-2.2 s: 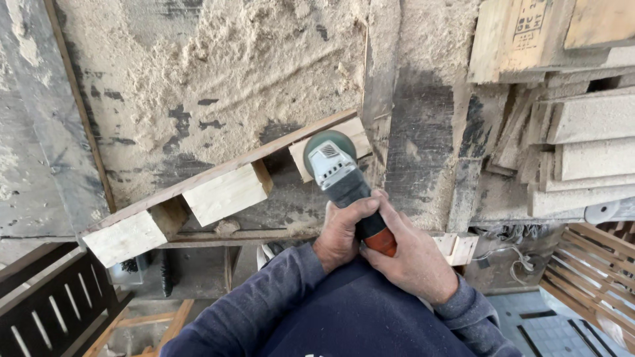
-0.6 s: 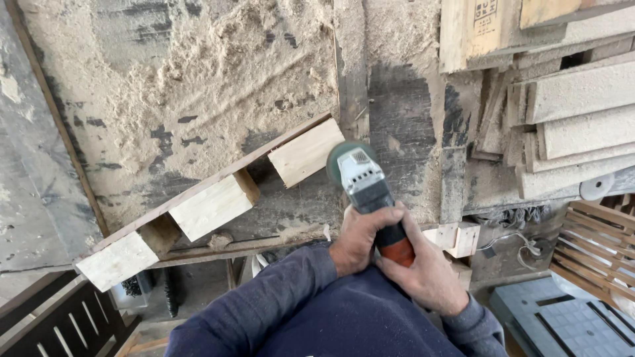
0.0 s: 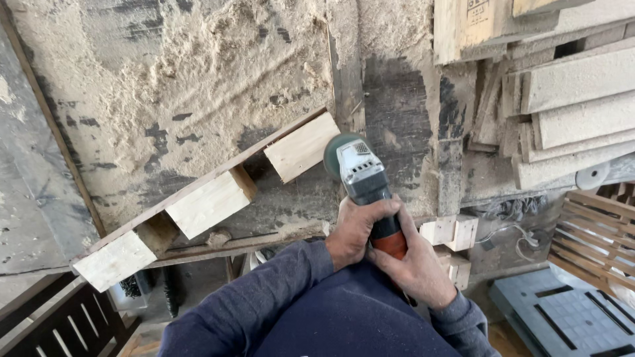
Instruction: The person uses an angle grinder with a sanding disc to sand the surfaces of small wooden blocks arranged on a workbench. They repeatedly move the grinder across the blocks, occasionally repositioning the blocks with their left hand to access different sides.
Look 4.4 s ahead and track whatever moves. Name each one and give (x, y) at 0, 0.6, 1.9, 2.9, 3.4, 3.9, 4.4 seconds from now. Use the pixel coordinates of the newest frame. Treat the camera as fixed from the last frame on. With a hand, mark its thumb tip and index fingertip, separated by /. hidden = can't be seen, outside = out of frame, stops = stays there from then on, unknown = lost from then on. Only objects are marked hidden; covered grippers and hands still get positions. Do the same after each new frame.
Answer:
grey and orange angle grinder: (370, 192) (360, 200) (341, 223) (328, 220) (294, 230) (285, 236) (298, 246)
left hand: (393, 214)/(391, 205) (382, 216)/(381, 209) (366, 235)/(363, 224) (351, 234)/(347, 220) (314, 269)/(312, 234) (325, 314)/(275, 274) (332, 317)/(303, 301)
right hand: (373, 258)/(399, 209) (367, 264)/(392, 206) (352, 280)/(373, 221) (341, 270)/(347, 226) (311, 261)/(304, 224) (297, 240)/(286, 211) (298, 258)/(296, 230)

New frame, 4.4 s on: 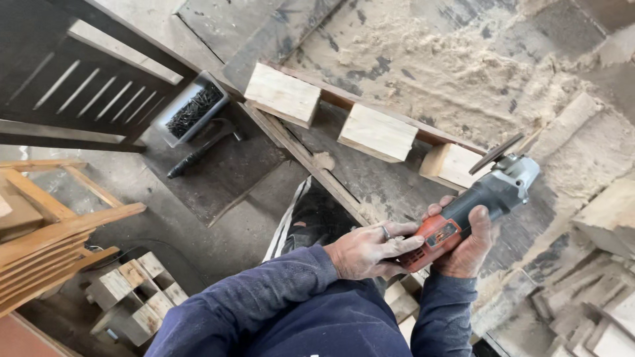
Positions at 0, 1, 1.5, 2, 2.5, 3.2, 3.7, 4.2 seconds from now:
grey and orange angle grinder: (473, 207) (451, 164) (465, 170) (476, 196) (469, 192) (479, 253) (477, 283) (484, 256)
wooden plank with three attached blocks: (379, 129) (387, 138) (381, 86) (383, 26) (387, 32) (445, 74) (445, 110) (424, 110)
left hand: (399, 275)/(424, 241) (357, 147)/(378, 106) (359, 121)/(344, 110) (344, 17)/(380, 46) (343, 24)/(381, 53) (419, 135)/(436, 78) (436, 105)/(477, 107) (420, 143)/(457, 98)
right hand: (479, 212)/(469, 199) (464, 169)/(451, 162) (466, 169)/(451, 160) (476, 199)/(469, 183) (470, 193)/(465, 179) (473, 255)/(459, 241) (476, 281)/(459, 262) (483, 258)/(470, 239)

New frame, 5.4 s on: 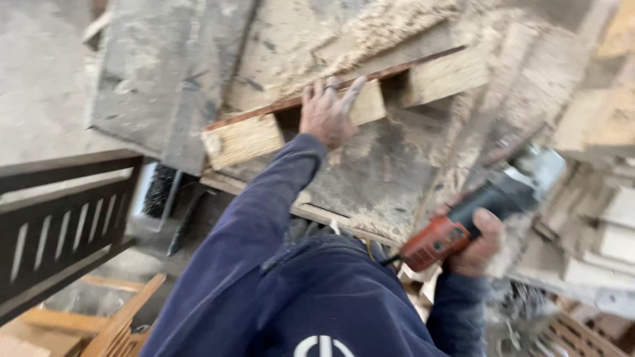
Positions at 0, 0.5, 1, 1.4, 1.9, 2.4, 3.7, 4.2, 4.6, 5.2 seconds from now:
grey and orange angle grinder: (483, 206) (491, 214) (424, 171) (400, 178) (387, 189) (446, 233) (321, 202) (268, 186) (269, 164) (239, 203)
wooden plank with three attached blocks: (347, 101) (329, 133) (328, 128) stops
left hand: (344, 114)/(362, 71) (353, 165)/(345, 105) (242, 190)/(232, 147) (169, 55)/outside (243, 167)/(239, 145) (307, 211)/(306, 192) (327, 212)/(344, 189) (267, 275)/(243, 203) (265, 251)/(261, 224) (223, 223)/(248, 202)
right hand: (486, 214)/(467, 194) (483, 224)/(473, 203) (422, 186)/(413, 169) (394, 189)/(391, 171) (381, 202)/(382, 177) (443, 248)/(430, 217) (307, 231)/(322, 192) (257, 205)/(274, 178) (254, 184)/(272, 161) (231, 241)/(251, 195)

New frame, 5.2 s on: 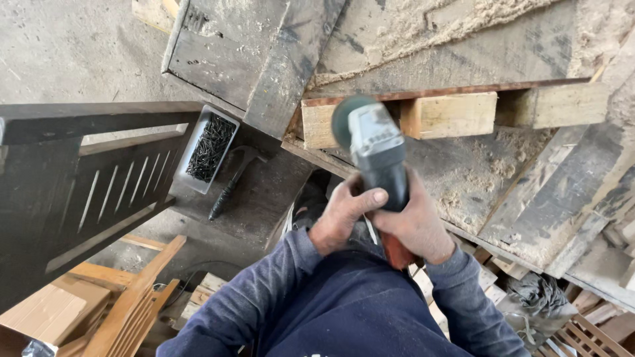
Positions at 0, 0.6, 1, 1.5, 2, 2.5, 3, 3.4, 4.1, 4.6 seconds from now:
grey and orange angle grinder: (384, 178) (346, 183) (333, 177) (333, 172) (365, 172) (385, 167) (382, 168) (396, 166) (367, 179) (347, 181)
left hand: (385, 197)/(383, 178) (360, 182)/(362, 173) (349, 176)/(351, 166) (344, 170)/(349, 162) (378, 172)/(380, 162) (397, 168)/(400, 160) (396, 168)/(397, 160) (410, 164)/(411, 156) (383, 176)/(383, 166) (362, 176)/(364, 164)
right hand: (373, 216)/(388, 171) (351, 232)/(359, 163) (338, 220)/(349, 156) (336, 216)/(345, 153) (364, 215)/(381, 152) (377, 212)/(398, 148) (380, 212)/(396, 148) (391, 207)/(411, 147) (371, 221)/(378, 159) (355, 223)/(356, 157)

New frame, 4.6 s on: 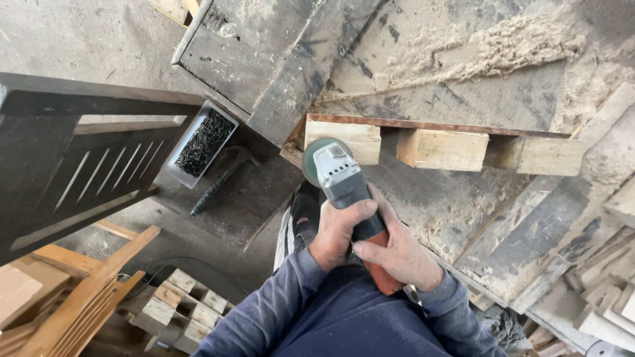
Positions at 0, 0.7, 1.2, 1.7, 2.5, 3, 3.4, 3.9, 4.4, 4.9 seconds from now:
grey and orange angle grinder: (353, 202) (340, 207) (338, 210) (344, 208) (358, 199) (366, 191) (363, 199) (342, 225) (358, 230) (383, 230)
left hand: (369, 199)/(370, 187) (353, 207)/(356, 196) (352, 208)/(355, 197) (359, 211)/(361, 200) (374, 202)/(376, 189) (379, 191)/(384, 180) (377, 204)/(380, 194) (355, 229)/(356, 214) (372, 236)/(371, 218) (399, 237)/(396, 222)
right hand: (357, 245)/(364, 179) (345, 253)/(351, 184) (344, 254)/(348, 188) (350, 253)/(356, 189) (359, 245)/(374, 183) (363, 236)/(378, 177) (363, 246)/(378, 185) (348, 270)/(356, 205) (361, 272)/(371, 208) (381, 272)/(395, 214)

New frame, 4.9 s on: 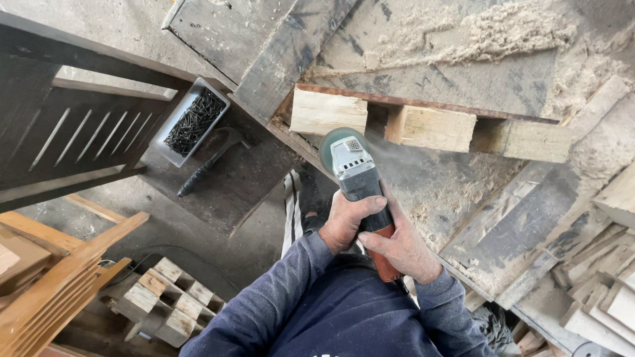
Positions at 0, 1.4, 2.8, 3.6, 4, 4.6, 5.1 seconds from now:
grey and orange angle grinder: (365, 194) (350, 181) (342, 168) (356, 165) (374, 171) (363, 166) (358, 157)
left hand: (380, 200)/(380, 187) (363, 184)/(367, 174) (353, 169)/(358, 162) (372, 165)/(374, 156) (390, 173)/(391, 165) (377, 171)/(379, 161) (372, 159)/(375, 151)
right hand: (362, 237)/(379, 180) (345, 224)/(369, 169) (337, 217)/(359, 155) (351, 207)/(374, 150) (366, 214)/(394, 159) (351, 211)/(381, 153) (351, 199)/(375, 142)

